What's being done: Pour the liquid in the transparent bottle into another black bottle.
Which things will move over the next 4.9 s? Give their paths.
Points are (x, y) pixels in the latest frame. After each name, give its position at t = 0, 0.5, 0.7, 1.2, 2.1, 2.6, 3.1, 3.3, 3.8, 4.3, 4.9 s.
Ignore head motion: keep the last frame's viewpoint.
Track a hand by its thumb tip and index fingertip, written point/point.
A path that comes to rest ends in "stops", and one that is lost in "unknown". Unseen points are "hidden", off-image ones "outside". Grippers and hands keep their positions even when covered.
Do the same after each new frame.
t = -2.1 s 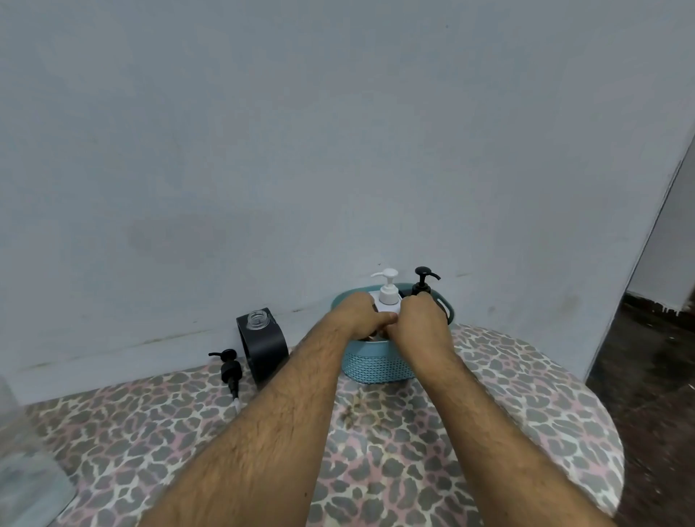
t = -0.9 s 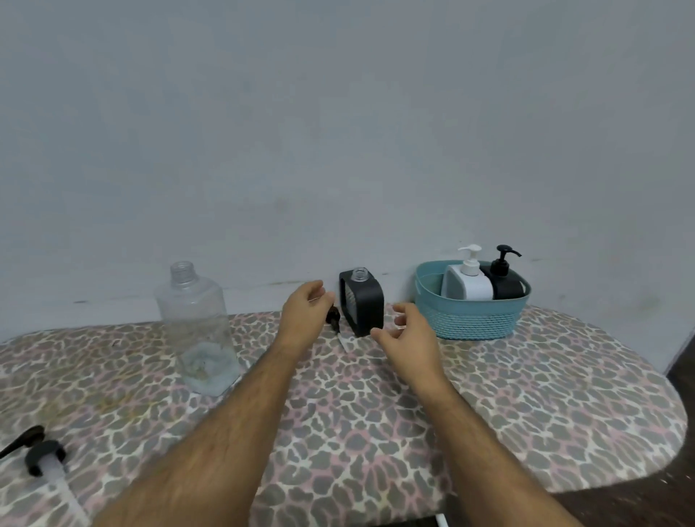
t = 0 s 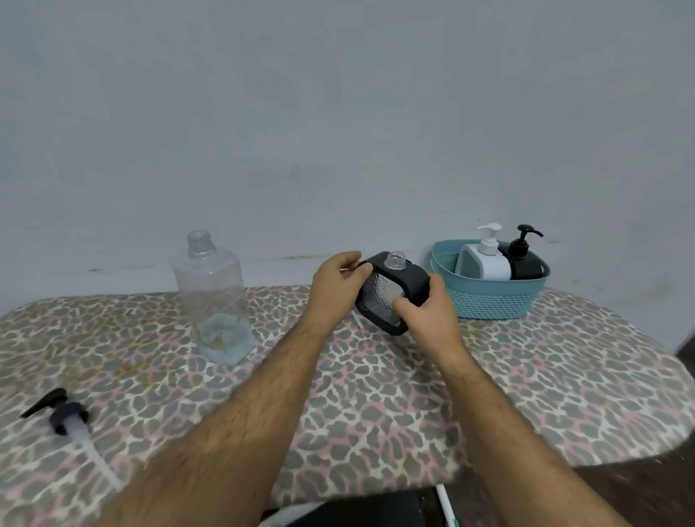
black square bottle with clear window: (391, 293) (346, 375) (311, 402) (221, 417) (176, 413) (178, 411) (208, 400) (240, 387) (264, 375) stops
large transparent bottle: (214, 300) (214, 300) (214, 300) (214, 300) (214, 300) (219, 291) (287, 312) (327, 305) (355, 387) (349, 410) (344, 400)
left hand: (368, 263)/(360, 252) (333, 368)/(323, 325) (309, 418)/(290, 360) (209, 433)/(193, 384) (159, 431)/(144, 386) (161, 433)/(143, 390) (199, 415)/(175, 374) (235, 399)/(207, 362) (263, 385)/(235, 355) stops
right hand: (394, 299)/(409, 280) (362, 391)/(365, 349) (329, 417)/(330, 364) (241, 433)/(244, 366) (218, 327)/(260, 286) (204, 326)/(235, 296) (280, 330)/(309, 288) (324, 313)/(348, 257) (346, 373)/(342, 301) (330, 391)/(317, 315) (313, 383)/(303, 303)

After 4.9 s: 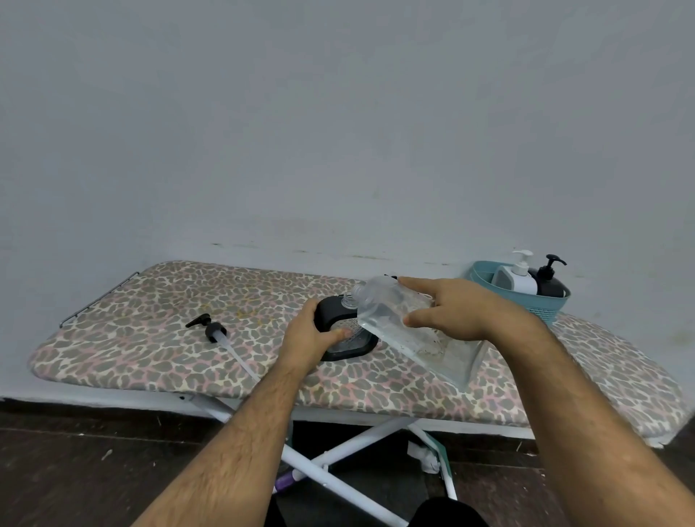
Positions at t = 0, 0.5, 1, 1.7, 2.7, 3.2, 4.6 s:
large transparent bottle: (418, 330) (420, 325) (419, 321) (419, 317) (418, 312) (418, 310) (418, 304)
right hand: (403, 313)/(396, 270) (399, 308)/(392, 268) (397, 305)/(390, 266) (396, 301)/(388, 265) (394, 298)/(387, 264) (392, 296)/(384, 263) (390, 290)/(382, 257)

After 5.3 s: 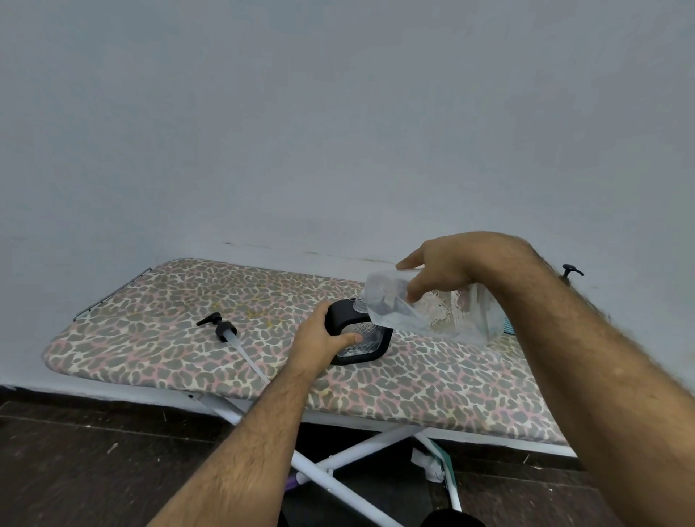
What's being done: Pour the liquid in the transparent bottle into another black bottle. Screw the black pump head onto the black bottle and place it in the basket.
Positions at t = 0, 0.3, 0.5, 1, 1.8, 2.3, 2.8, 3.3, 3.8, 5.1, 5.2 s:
black square bottle with clear window: (358, 331) (358, 332) (358, 332) (355, 332) (360, 330) (361, 331) (360, 331) (354, 319) (354, 307) (378, 355) (378, 355)
black pump head with short tube: hidden hidden hidden (410, 290) (410, 290) (410, 290) (410, 290) (410, 290) (400, 282) (425, 251) (419, 259)
large transparent bottle: (432, 308) (434, 319) (435, 329) (430, 355) (473, 328) (464, 314) (465, 306) stops
left hand: (363, 337)/(343, 310) (362, 337)/(343, 310) (362, 337)/(344, 308) (361, 336)/(341, 309) (363, 335)/(342, 308) (363, 334)/(344, 309) (363, 334)/(343, 308) (357, 323)/(338, 297) (353, 311)/(340, 286) (377, 364)/(361, 331) (377, 364)/(362, 330)
right hand: (404, 294)/(395, 260) (416, 304)/(404, 268) (421, 315)/(410, 273) (423, 348)/(431, 303) (454, 336)/(491, 326) (445, 326)/(481, 315) (441, 324)/(491, 320) (406, 296)/(406, 284) (400, 287)/(402, 285) (419, 253)/(434, 228) (414, 259)/(428, 234)

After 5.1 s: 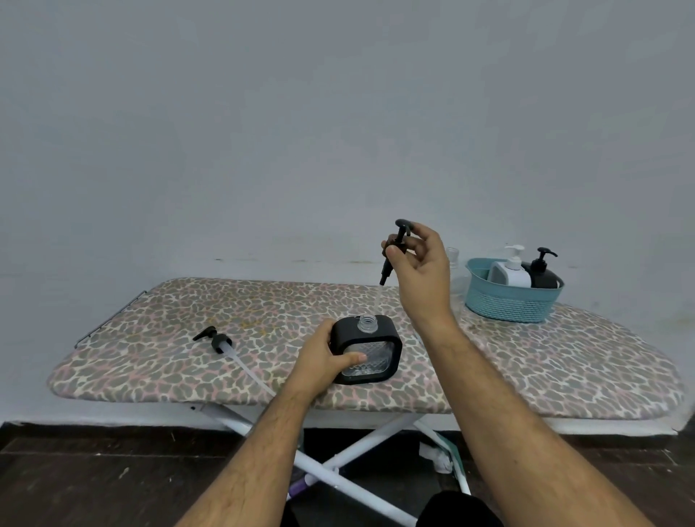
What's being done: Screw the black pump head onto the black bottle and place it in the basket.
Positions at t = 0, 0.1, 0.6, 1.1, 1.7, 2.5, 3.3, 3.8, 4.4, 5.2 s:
black pump head with short tube: (396, 248) (392, 255) (367, 302) (366, 310) stops
right hand: (391, 250)/(403, 226) (387, 256)/(398, 232) (361, 310)/(372, 281) (361, 312)/(361, 301) (361, 318)/(361, 318) (357, 321)/(370, 300) (360, 320)/(361, 314) (355, 321)/(366, 307) (358, 320)/(357, 313) (356, 314)/(365, 310)

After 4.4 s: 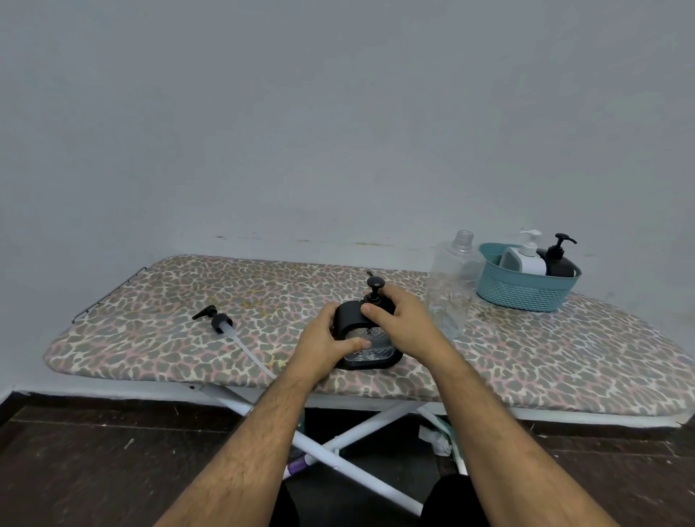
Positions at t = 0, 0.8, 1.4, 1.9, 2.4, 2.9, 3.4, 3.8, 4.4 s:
black square bottle with clear window: (367, 336) (363, 336) (407, 340) (537, 343) (554, 271) (532, 238) (520, 243) (510, 250) (503, 257)
black pump head with short tube: (375, 292) (375, 295) (415, 297) (552, 299) (583, 234) (551, 207) (528, 212) (515, 225) (508, 237)
left hand: (371, 342)/(353, 312) (374, 342)/(353, 313) (405, 342)/(393, 303) (535, 342)/(519, 298) (550, 264)/(535, 252) (511, 216)/(524, 229) (507, 212)/(527, 233) (505, 242)/(510, 250) (498, 253)/(491, 265)
right hand: (364, 304)/(363, 296) (361, 298)/(371, 293) (430, 344)/(426, 300) (568, 351)/(560, 317) (572, 276)/(583, 259) (529, 239)/(546, 234) (526, 250)/(525, 230) (518, 261)/(516, 241) (511, 270)/(510, 267)

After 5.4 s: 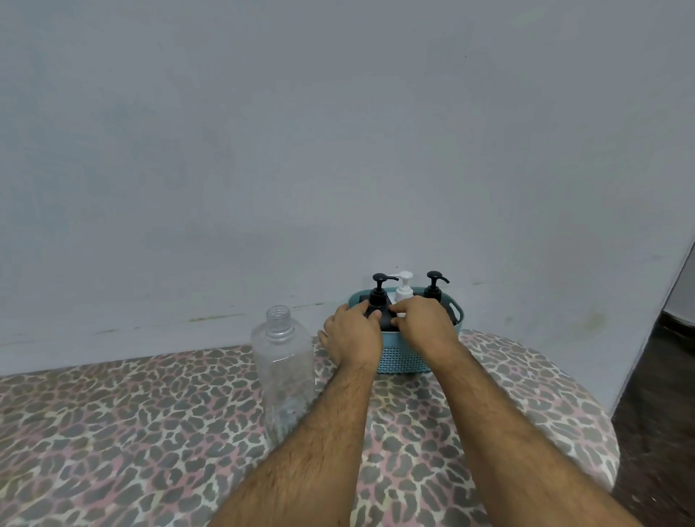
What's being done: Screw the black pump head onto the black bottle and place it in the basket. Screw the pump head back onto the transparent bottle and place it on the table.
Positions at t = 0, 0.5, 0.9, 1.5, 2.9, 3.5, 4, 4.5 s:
large transparent bottle: (285, 373) (285, 373) (285, 373) (285, 384) (38, 463) (41, 466) (52, 479) (50, 495)
left hand: (374, 308)/(363, 297) (399, 392)/(383, 359) (293, 472)/(292, 443) (261, 374)/(257, 353) outside outside outside outside
right hand: (397, 315)/(389, 307) (431, 358)/(426, 353) (382, 430)/(382, 424) (264, 419)/(311, 360) (7, 505)/(65, 434) (7, 508)/(68, 435) (28, 521)/(77, 448) outside/(75, 460)

